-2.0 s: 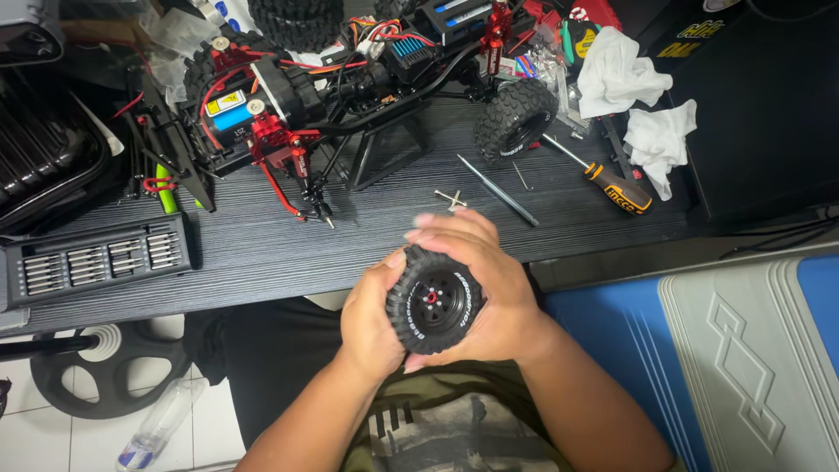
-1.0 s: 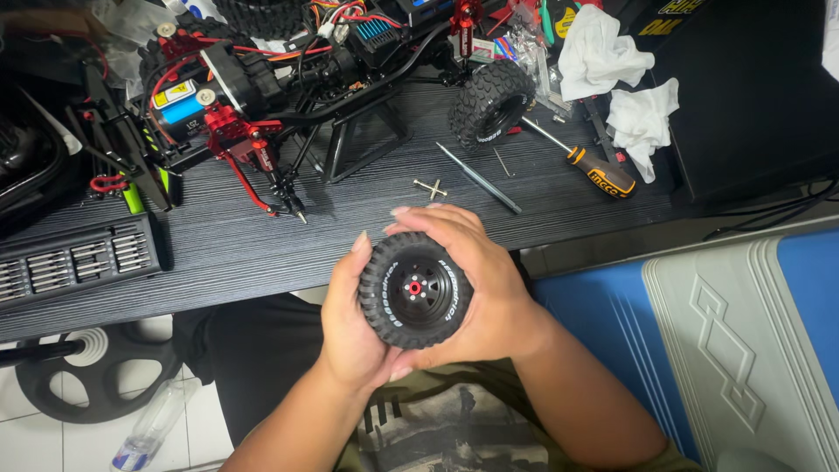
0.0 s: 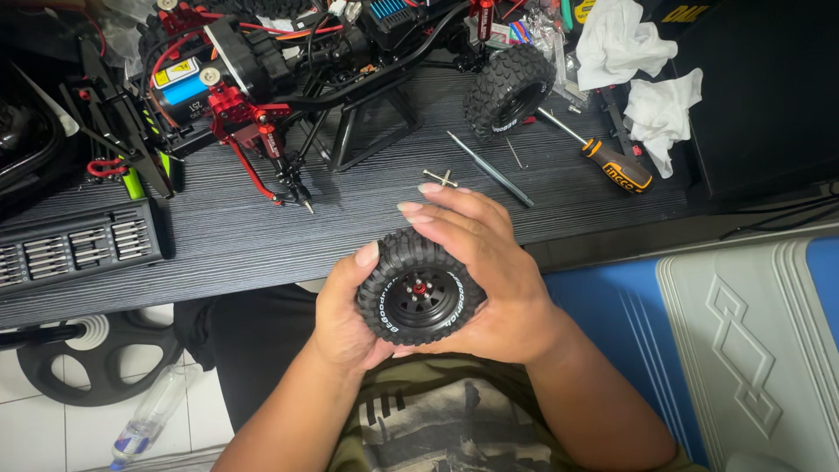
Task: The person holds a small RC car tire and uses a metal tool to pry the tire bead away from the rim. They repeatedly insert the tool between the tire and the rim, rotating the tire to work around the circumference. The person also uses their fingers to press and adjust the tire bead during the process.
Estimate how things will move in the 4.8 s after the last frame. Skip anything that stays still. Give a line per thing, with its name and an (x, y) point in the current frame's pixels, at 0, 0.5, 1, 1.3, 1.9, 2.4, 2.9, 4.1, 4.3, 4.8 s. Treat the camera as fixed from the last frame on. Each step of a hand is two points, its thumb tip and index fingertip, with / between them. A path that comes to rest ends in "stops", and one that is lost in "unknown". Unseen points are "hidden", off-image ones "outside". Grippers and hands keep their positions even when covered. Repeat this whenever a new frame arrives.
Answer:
black RC wheel with knobby tire: (418, 288) (409, 275) (432, 247) (438, 245) (444, 256) (450, 277) (437, 275) (443, 263) (453, 270) (432, 270)
left hand: (367, 246)/(422, 251) (341, 238)/(422, 227) (363, 245)/(401, 204) (396, 259)/(400, 218) (409, 269)/(400, 227) (428, 300)/(401, 241) (414, 281)/(400, 233) (385, 262)/(399, 230) (345, 244)/(422, 231) (365, 244)/(440, 239)
right hand: (397, 353)/(419, 223) (426, 363)/(446, 198) (455, 312)/(462, 187) (446, 321)/(466, 176) (462, 345)/(463, 179) (457, 355)/(463, 198) (484, 259)/(465, 211) (424, 337)/(461, 191) (445, 340)/(454, 205) (406, 339)/(444, 210)

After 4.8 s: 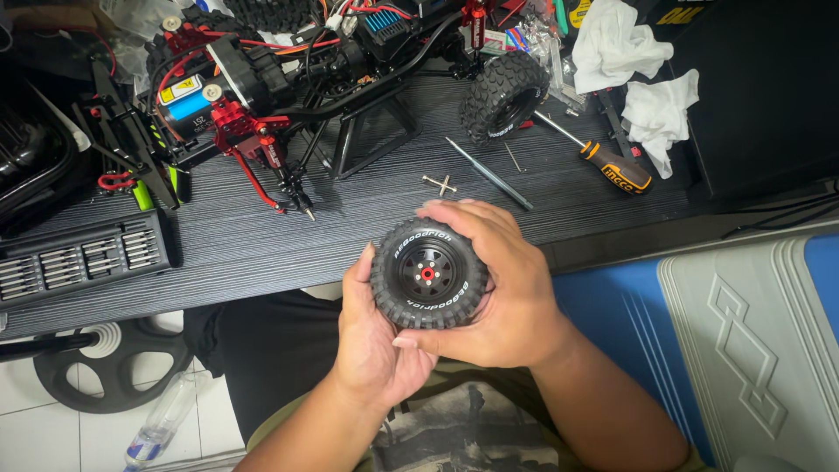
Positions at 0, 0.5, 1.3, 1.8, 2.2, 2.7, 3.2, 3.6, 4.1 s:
black RC wheel with knobby tire: (429, 274) (435, 274) (435, 275) (431, 271) (417, 263) (415, 259) stops
left hand: (364, 249)/(437, 243) (367, 262)/(421, 227) (376, 261)/(439, 237) (375, 260)/(437, 246) (370, 265)/(399, 206) (359, 260)/(392, 212) (357, 263)/(393, 201) (349, 273)/(395, 206) (455, 304)/(367, 200)
right hand: (404, 342)/(438, 215) (401, 350)/(441, 208) (417, 340)/(439, 212) (423, 333)/(444, 212) (420, 323)/(481, 180) (410, 327)/(450, 201) (412, 315)/(435, 201) (412, 316)/(431, 223) (421, 308)/(436, 210)

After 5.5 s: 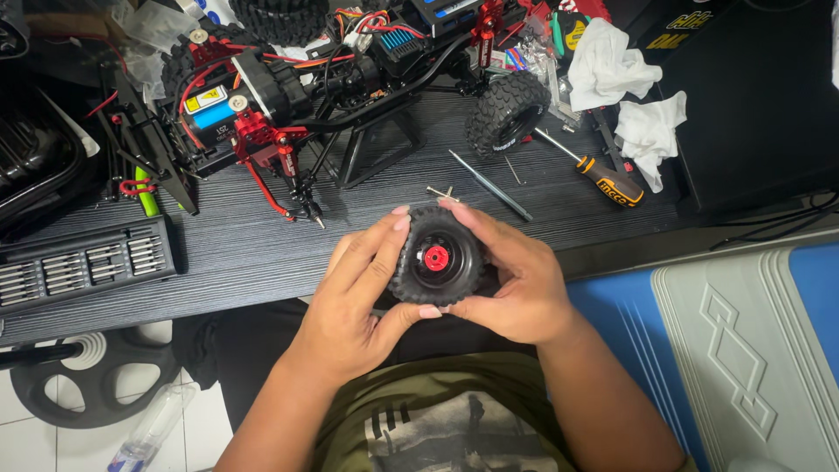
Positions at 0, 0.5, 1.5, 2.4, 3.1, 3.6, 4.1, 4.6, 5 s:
black RC wheel with knobby tire: (437, 257) (386, 246) (376, 236) (381, 233) (382, 233) (386, 234) stops
slim gray metal precision screwdriver: (490, 186) (490, 186) (492, 206) (442, 246) (444, 245) (442, 244) (446, 248) stops
left hand: (437, 318)/(405, 222) (387, 253)/(389, 194) (345, 203)/(388, 192) (358, 203)/(390, 187) (365, 203)/(397, 189) (371, 204)/(401, 190) (376, 204)/(405, 189) stops
right hand: (446, 309)/(458, 210) (416, 316)/(470, 204) (516, 229)/(525, 221) (481, 266)/(474, 246) (457, 272)/(464, 244) (451, 265)/(464, 256) (444, 256)/(472, 260) (442, 263)/(465, 256) (436, 260)/(460, 261)

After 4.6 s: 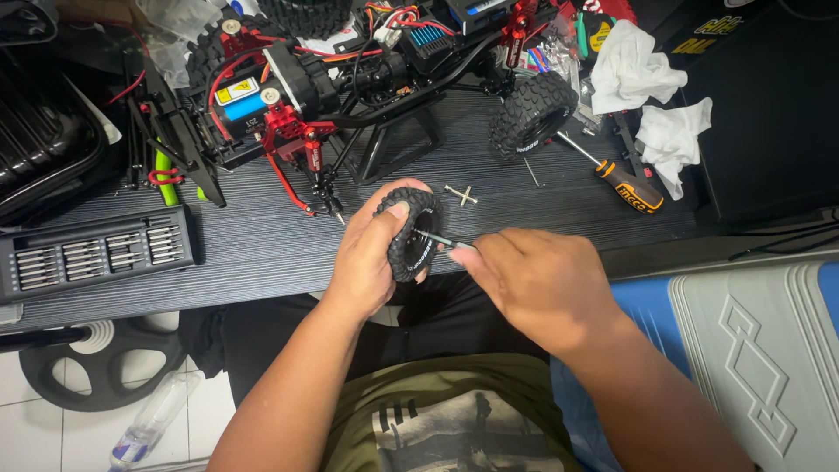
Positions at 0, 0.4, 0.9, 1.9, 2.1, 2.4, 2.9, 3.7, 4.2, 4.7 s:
right hand: (460, 263)/(484, 257) (455, 260)/(479, 262) (462, 272)/(473, 262) (452, 287)/(465, 258) (454, 275)/(468, 264) (460, 278)/(463, 264) (460, 275)/(467, 262) (451, 268)/(483, 279) (473, 267)/(476, 244) (464, 271)/(472, 254)

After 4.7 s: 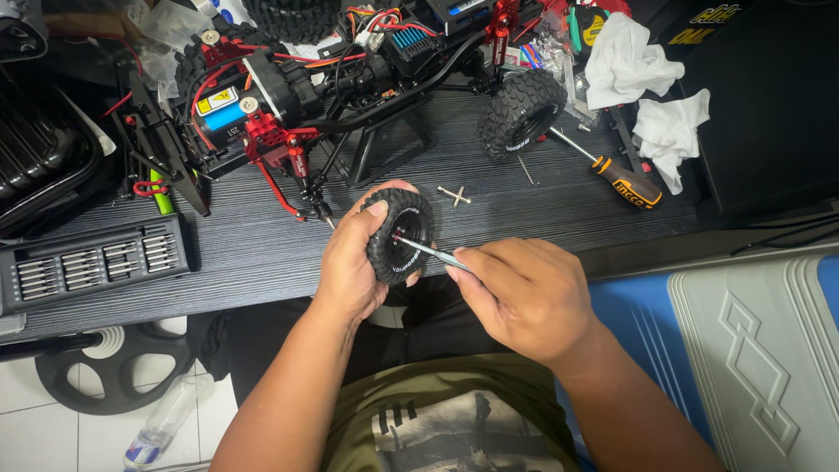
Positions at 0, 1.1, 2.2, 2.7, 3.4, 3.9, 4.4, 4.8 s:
left hand: (377, 202)/(411, 191) (388, 207)/(416, 192) (402, 202)/(422, 190) (392, 221)/(414, 202) (397, 218)/(418, 199) (379, 215)/(413, 199) (383, 216)/(414, 199) (388, 215)/(416, 194)

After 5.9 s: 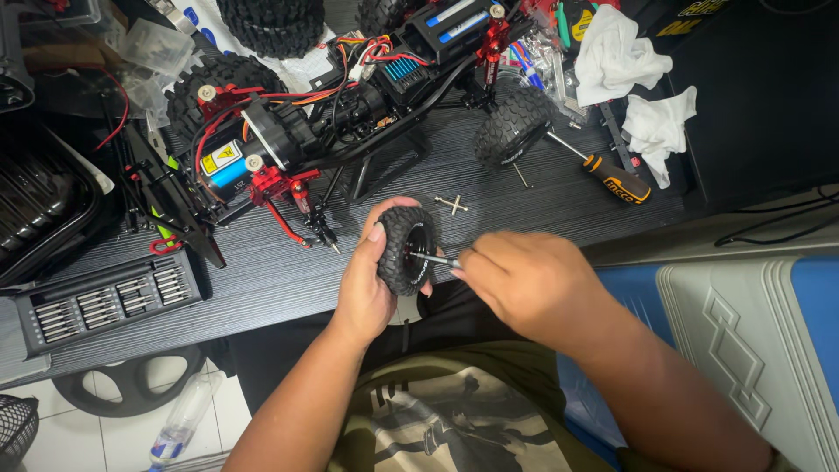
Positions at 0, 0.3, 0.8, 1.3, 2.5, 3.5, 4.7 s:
left hand: (376, 224)/(412, 202) (374, 221)/(411, 201) (379, 223)/(415, 201) (380, 221)/(417, 200) (369, 218)/(416, 204) (384, 223)/(423, 206) (404, 237)/(426, 199)
right hand: (456, 282)/(475, 274) (455, 285)/(477, 269) (469, 279)/(472, 265) (471, 279)/(472, 265) (458, 269)/(463, 255) (456, 280)/(473, 264) (464, 278)/(484, 273)

